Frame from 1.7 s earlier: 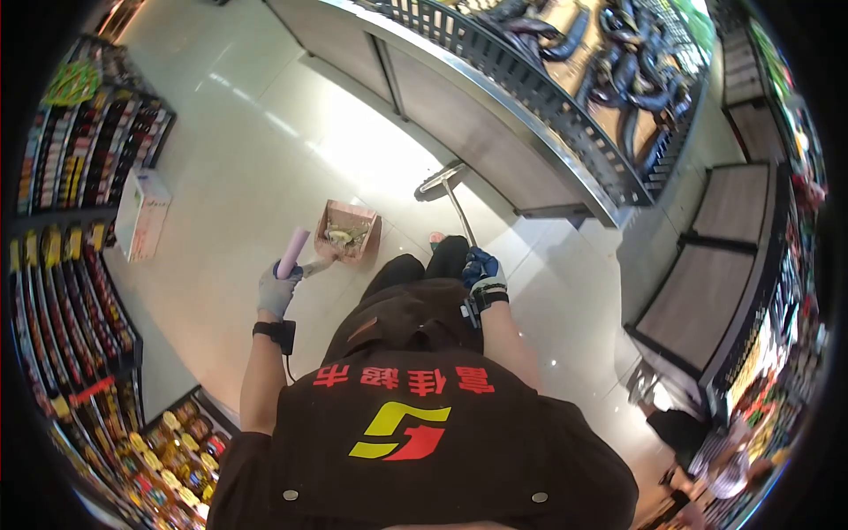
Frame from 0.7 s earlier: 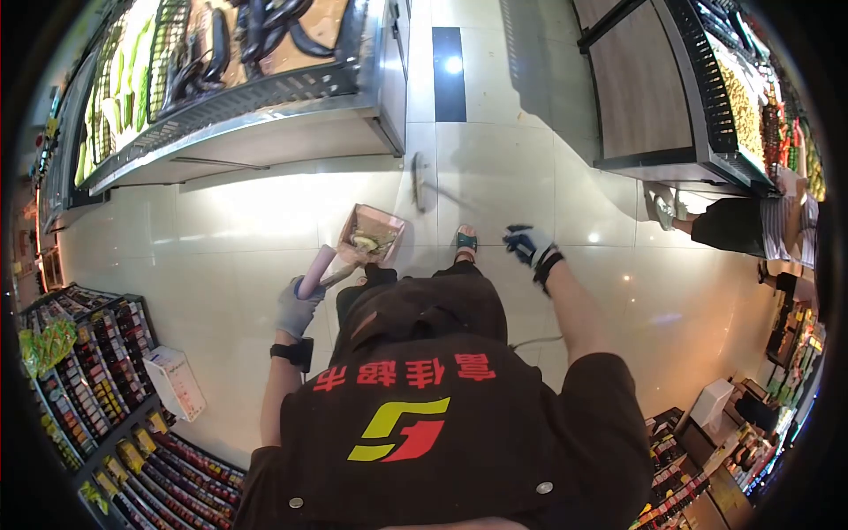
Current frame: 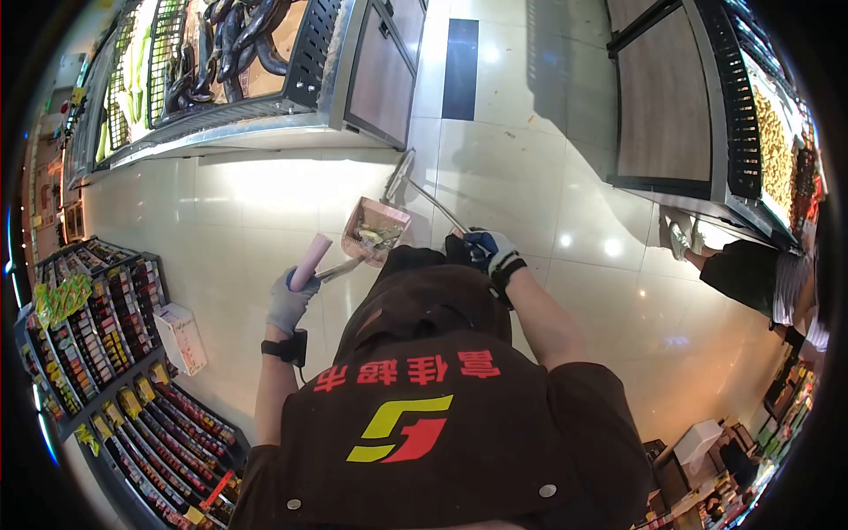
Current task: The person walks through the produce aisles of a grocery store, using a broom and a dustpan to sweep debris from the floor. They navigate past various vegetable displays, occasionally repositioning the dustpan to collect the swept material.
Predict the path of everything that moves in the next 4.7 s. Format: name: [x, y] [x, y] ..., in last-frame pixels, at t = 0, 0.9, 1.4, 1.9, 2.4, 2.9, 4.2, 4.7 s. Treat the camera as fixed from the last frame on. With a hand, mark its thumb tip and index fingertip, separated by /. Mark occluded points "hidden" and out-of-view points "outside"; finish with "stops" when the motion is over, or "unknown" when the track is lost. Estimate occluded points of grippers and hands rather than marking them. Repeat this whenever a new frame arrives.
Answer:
broom with metal handle: [404, 179] [392, 194] [445, 166] [489, 117] [520, 115] [458, 35] outside outside
pink long-handled dustpan: [374, 232] [335, 249] [346, 236] [416, 190] [456, 152] [463, 43] outside outside
left hand: [317, 281]/[309, 274] [292, 290]/[286, 286] [299, 285]/[292, 281] [348, 236]/[339, 230] [382, 192]/[371, 184] [407, 82]/[398, 76] outside outside
right hand: [471, 234]/[472, 234] [472, 255]/[468, 248] [534, 219]/[534, 216] [538, 198]/[538, 195] [584, 185]/[583, 181] [515, 93]/[516, 94] outside outside

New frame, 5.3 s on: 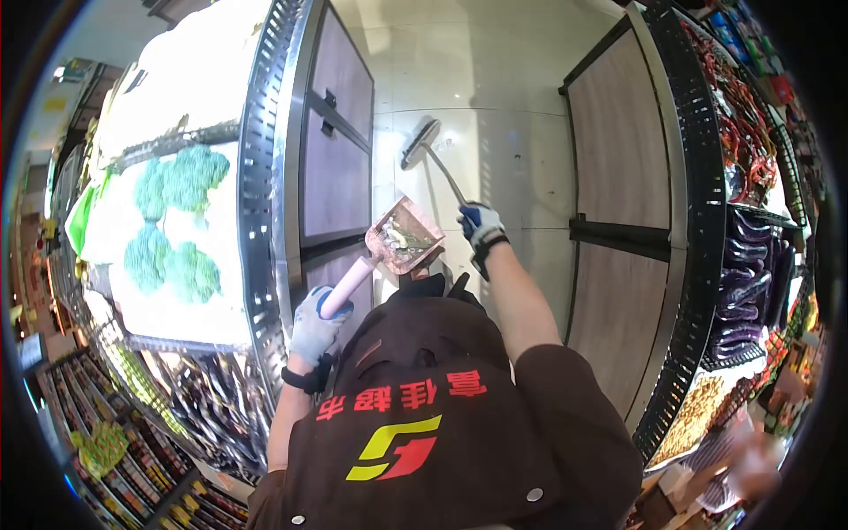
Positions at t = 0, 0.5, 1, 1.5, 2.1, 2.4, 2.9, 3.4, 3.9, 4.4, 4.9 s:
broom with metal handle: [423, 144] [497, 123] [426, 14] [525, 108] [405, 68] [443, 94] [572, 162] [575, 33] [597, 94] [609, 185] [609, 209]
pink long-handled dustpan: [404, 236] [400, 121] [430, 58] [407, 51] outside [474, 2] [513, 33] [535, 9] [571, 25] [603, 87] [600, 148]
left hand: [349, 309]/[340, 299] [350, 172]/[339, 164] [367, 94]/[357, 90] [363, 66]/[357, 55] [356, 20]/[355, 4] [394, 12]/[392, 1] [454, 5]/[450, 1] outside outside [576, 44]/[576, 42] [576, 110]/[583, 110]
right hand: [462, 210]/[466, 213] [530, 215]/[531, 215] [452, 53]/[456, 55] [537, 188]/[537, 189] [445, 144]/[445, 145] [487, 188]/[486, 187] [576, 267]/[576, 263] [562, 72]/[562, 75] [561, 147]/[559, 150] [541, 226]/[540, 228] [535, 239]/[536, 243]

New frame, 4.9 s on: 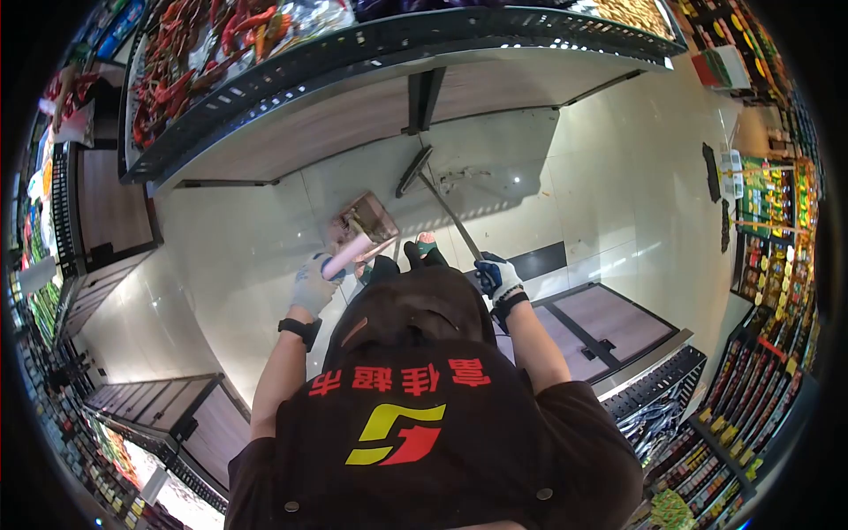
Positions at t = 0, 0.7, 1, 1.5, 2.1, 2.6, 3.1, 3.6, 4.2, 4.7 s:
broom with metal handle: [417, 172] [540, 173] [476, 196] [481, 222] [577, 221] [625, 240] [621, 193] [620, 188] [613, 130] [567, 136]
pink long-handled dustpan: [364, 225] [454, 194] [459, 192] [445, 206] [469, 207] [531, 184] [537, 176] [543, 171] [538, 162] [521, 153]
left hand: [342, 274]/[334, 261] [449, 228]/[444, 210] [449, 225]/[448, 207] [440, 229]/[444, 213] [451, 231]/[451, 211] [498, 208]/[492, 194] [509, 192]/[503, 180] [516, 186]/[510, 177] [521, 187]/[516, 177] [504, 184]/[500, 173]
right hand: [479, 264]/[481, 259] [529, 253]/[534, 244] [485, 289]/[489, 271] [469, 305]/[468, 294] [536, 301]/[548, 290] [588, 256]/[589, 257] [594, 261]/[598, 257] [585, 249]/[589, 245] [595, 195]/[596, 189] [581, 239]/[580, 223]

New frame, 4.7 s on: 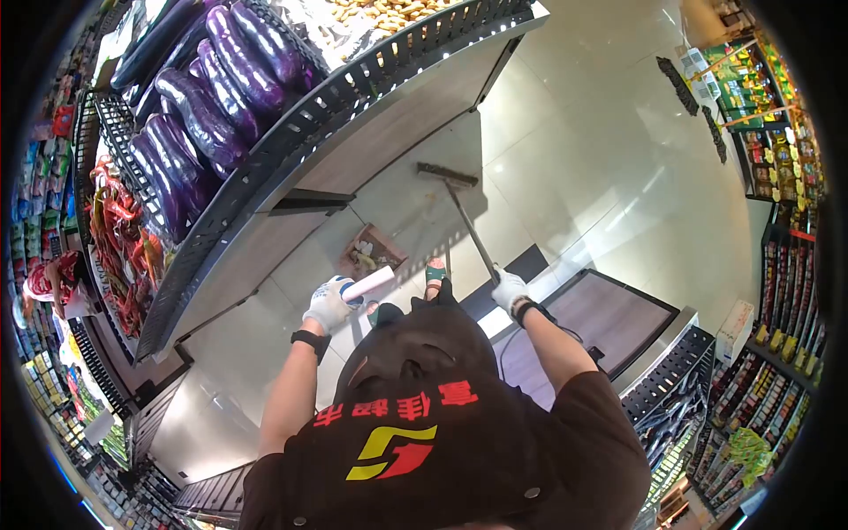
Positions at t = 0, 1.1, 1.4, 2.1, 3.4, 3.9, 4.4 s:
broom with metal handle: [448, 178] [408, 221] [503, 151] [472, 149] [340, 270] [403, 280] [324, 300]
pink long-handled dustpan: [371, 258] [355, 272] [371, 262] [368, 262] [291, 318] [295, 316] [299, 318]
left hand: [360, 303]/[355, 292] [355, 328]/[350, 315] [359, 325]/[351, 313] [366, 317]/[361, 306] [291, 355]/[288, 343] [293, 351]/[294, 341] [298, 354]/[299, 342]
right hand: [499, 288]/[497, 267] [505, 326]/[499, 300] [524, 238]/[523, 233] [499, 246]/[498, 239] [444, 363]/[436, 338] [404, 340]/[405, 344] [393, 381]/[395, 361]

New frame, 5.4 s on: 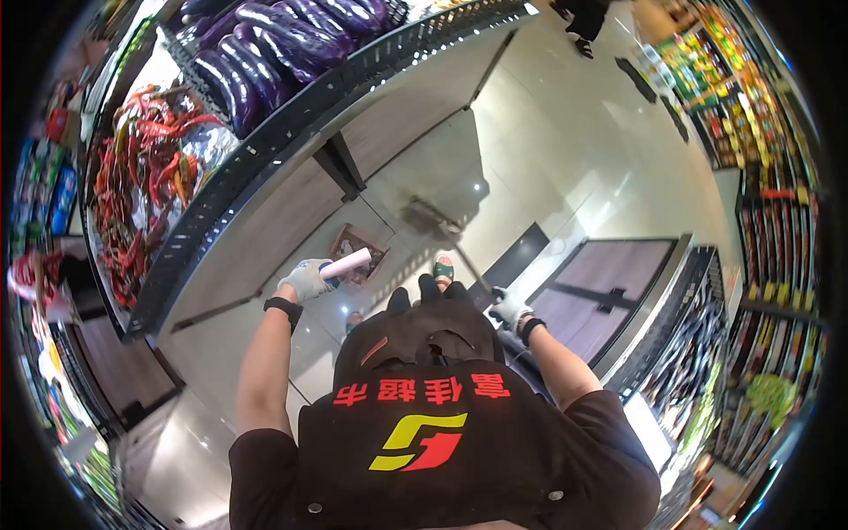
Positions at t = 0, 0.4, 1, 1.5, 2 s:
broom with metal handle: [435, 219] [470, 279] [324, 296] [465, 316] [338, 342]
pink long-handled dustpan: [355, 256] [314, 288] [307, 312] [306, 338] [305, 358]
left hand: [333, 286]/[334, 277] [280, 323]/[283, 314] [286, 333]/[290, 323] [278, 372]/[282, 361] [293, 382]/[298, 373]
right hand: [492, 308]/[491, 291] [453, 339]/[458, 337] [356, 385]/[360, 377] [452, 369]/[453, 369] [354, 420]/[354, 410]

